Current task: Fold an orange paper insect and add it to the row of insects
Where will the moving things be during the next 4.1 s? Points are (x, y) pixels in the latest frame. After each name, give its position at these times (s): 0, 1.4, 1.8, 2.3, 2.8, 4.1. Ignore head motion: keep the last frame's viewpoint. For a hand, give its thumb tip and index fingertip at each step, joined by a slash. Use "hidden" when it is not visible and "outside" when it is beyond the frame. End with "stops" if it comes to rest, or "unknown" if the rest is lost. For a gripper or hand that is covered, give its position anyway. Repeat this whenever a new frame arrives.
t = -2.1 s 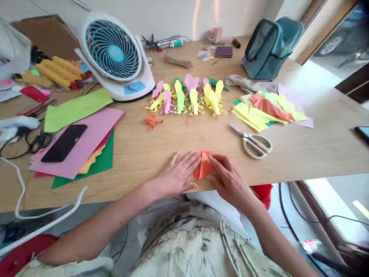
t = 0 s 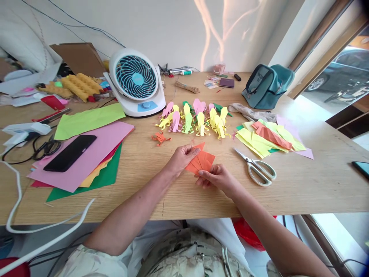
partly folded orange origami paper: (200, 160) (198, 159) (197, 158) (204, 152) (202, 156) (206, 188)
left hand: (203, 149)/(195, 157) (196, 144)/(190, 155) (194, 143)/(186, 153) (191, 141)/(198, 146) (203, 155)/(202, 152) (205, 182)/(208, 178)
right hand: (198, 171)/(197, 180) (197, 172)/(199, 183) (199, 171)/(198, 183) (209, 163)/(208, 171) (201, 172)/(204, 185) (215, 187)/(206, 181)

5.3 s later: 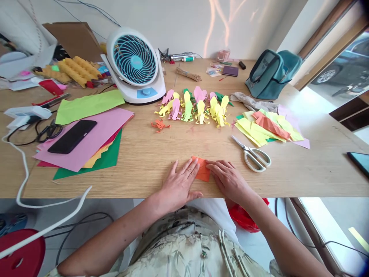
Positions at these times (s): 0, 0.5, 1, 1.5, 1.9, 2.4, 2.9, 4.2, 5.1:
left hand: (205, 194)/(201, 165) (191, 181)/(195, 163) (197, 176)/(203, 172) (196, 177)/(197, 176) (190, 175)/(191, 178) (190, 174)/(189, 177) (189, 172)/(186, 177) (183, 170)/(181, 174) (202, 207)/(203, 172)
right hand: (213, 174)/(205, 169) (213, 176)/(204, 168) (213, 175)/(206, 168) (209, 177)/(208, 178) (208, 178)/(208, 179) (207, 174)/(208, 178) (207, 171)/(209, 174) (208, 168)/(206, 172) (218, 176)/(209, 171)

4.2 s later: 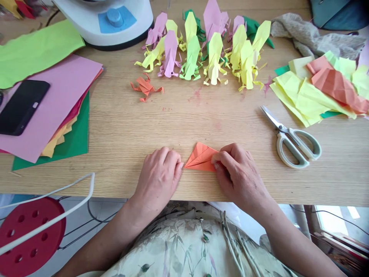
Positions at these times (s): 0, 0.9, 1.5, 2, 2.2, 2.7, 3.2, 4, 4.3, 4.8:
partly folded orange origami paper: (201, 158) (208, 158) (209, 156) (209, 158) (209, 158) (207, 160) (210, 161) (208, 169) stops
left hand: (180, 163)/(178, 168) (205, 216)/(209, 167) (207, 214)/(209, 166) (209, 213)/(211, 167) (211, 213)/(210, 167) (206, 181)/(210, 167) (205, 181)/(214, 164) (206, 174)/(215, 160) (210, 174)/(211, 156) (207, 179)/(214, 165)
right hand: (218, 162)/(214, 166) (234, 178)/(220, 170) (225, 186)/(212, 171) (219, 188)/(210, 170) (217, 190)/(210, 170) (221, 192)/(215, 171) (229, 191)/(223, 175) (225, 187)/(216, 172) (225, 191)/(216, 177) (219, 192)/(211, 179)

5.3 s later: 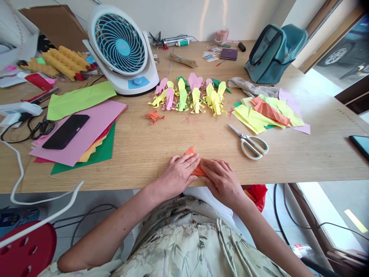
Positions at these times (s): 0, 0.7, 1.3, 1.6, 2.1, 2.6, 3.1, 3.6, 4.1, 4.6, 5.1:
left hand: (195, 176)/(201, 160) (193, 173)/(202, 167) (197, 177)/(199, 167) (197, 193)/(199, 174) (195, 183)/(199, 176) (193, 178)/(196, 178) (197, 176)/(197, 176) (196, 176)/(196, 176) (197, 175)/(196, 176) (196, 172)/(194, 175) (193, 170)/(193, 172)
right hand: (203, 178)/(198, 165) (208, 181)/(200, 173) (204, 181)/(198, 175) (202, 191)/(199, 179) (202, 185)/(199, 177) (206, 181)/(202, 179) (214, 177)/(208, 174) (214, 175)/(212, 178) (213, 174)/(214, 178) (213, 173)/(215, 177) (212, 173)/(216, 176)

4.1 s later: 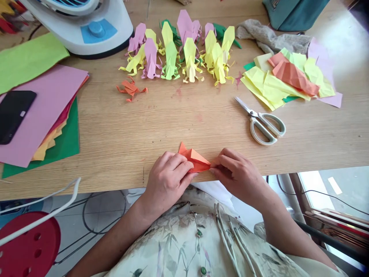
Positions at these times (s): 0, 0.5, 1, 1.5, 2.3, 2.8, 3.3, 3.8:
left hand: (194, 170)/(192, 171) (191, 165)/(189, 170) (188, 164)/(188, 167) (189, 165)/(200, 156) (190, 166)/(201, 162) (187, 170)/(203, 162) (197, 201)/(205, 167) (199, 201)/(202, 162)
right hand: (213, 167)/(214, 172) (213, 166)/(216, 171) (211, 165)/(217, 170) (213, 164)/(217, 168) (224, 183)/(209, 174) (221, 183)/(209, 171) (214, 184)/(207, 168) (207, 186)/(206, 166)

